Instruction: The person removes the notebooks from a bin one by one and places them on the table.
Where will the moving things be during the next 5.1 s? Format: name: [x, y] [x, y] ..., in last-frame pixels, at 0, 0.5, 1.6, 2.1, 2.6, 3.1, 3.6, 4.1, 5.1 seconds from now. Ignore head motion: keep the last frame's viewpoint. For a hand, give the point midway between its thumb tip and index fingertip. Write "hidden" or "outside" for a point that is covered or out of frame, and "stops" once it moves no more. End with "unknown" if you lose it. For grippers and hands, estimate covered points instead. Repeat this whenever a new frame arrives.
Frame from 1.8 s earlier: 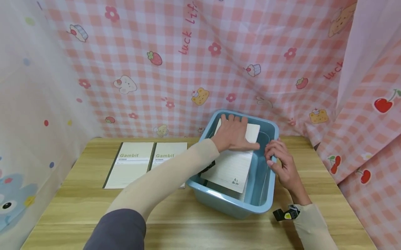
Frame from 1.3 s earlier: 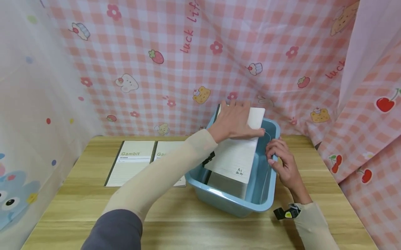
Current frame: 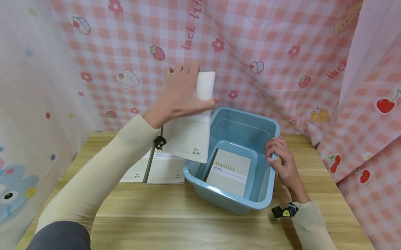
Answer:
cream Gambit notebook: [187, 116] [140, 133] [119, 189] [115, 203] [114, 209] [113, 212] [117, 217] stops
left hand: [207, 91] [165, 109] [142, 163] [141, 177] [140, 183] [140, 184] [142, 170] [157, 153] [203, 129]

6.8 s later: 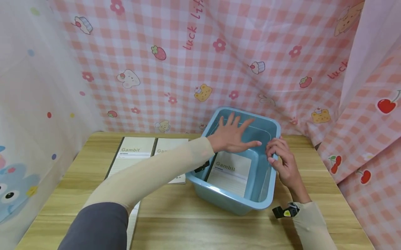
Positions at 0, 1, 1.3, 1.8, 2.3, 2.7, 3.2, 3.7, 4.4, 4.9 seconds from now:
cream Gambit notebook: [229, 174] [229, 174] [229, 174] [231, 174] [231, 171] [233, 167] [230, 155] [233, 140] [222, 121] [188, 124]
left hand: [253, 130] [249, 154] [248, 156] [247, 157] [245, 157] [248, 154] [248, 135] [251, 119] [241, 93] [208, 96]

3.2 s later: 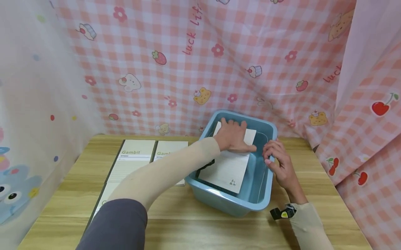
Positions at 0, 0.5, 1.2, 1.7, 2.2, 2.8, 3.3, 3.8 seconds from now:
cream Gambit notebook: [228, 156] [230, 141] [219, 121] [187, 125] [161, 140] [153, 166] [161, 195] [161, 213]
left hand: [246, 137] [249, 121] [239, 95] [207, 99] [180, 112] [171, 139] [180, 167] [183, 185]

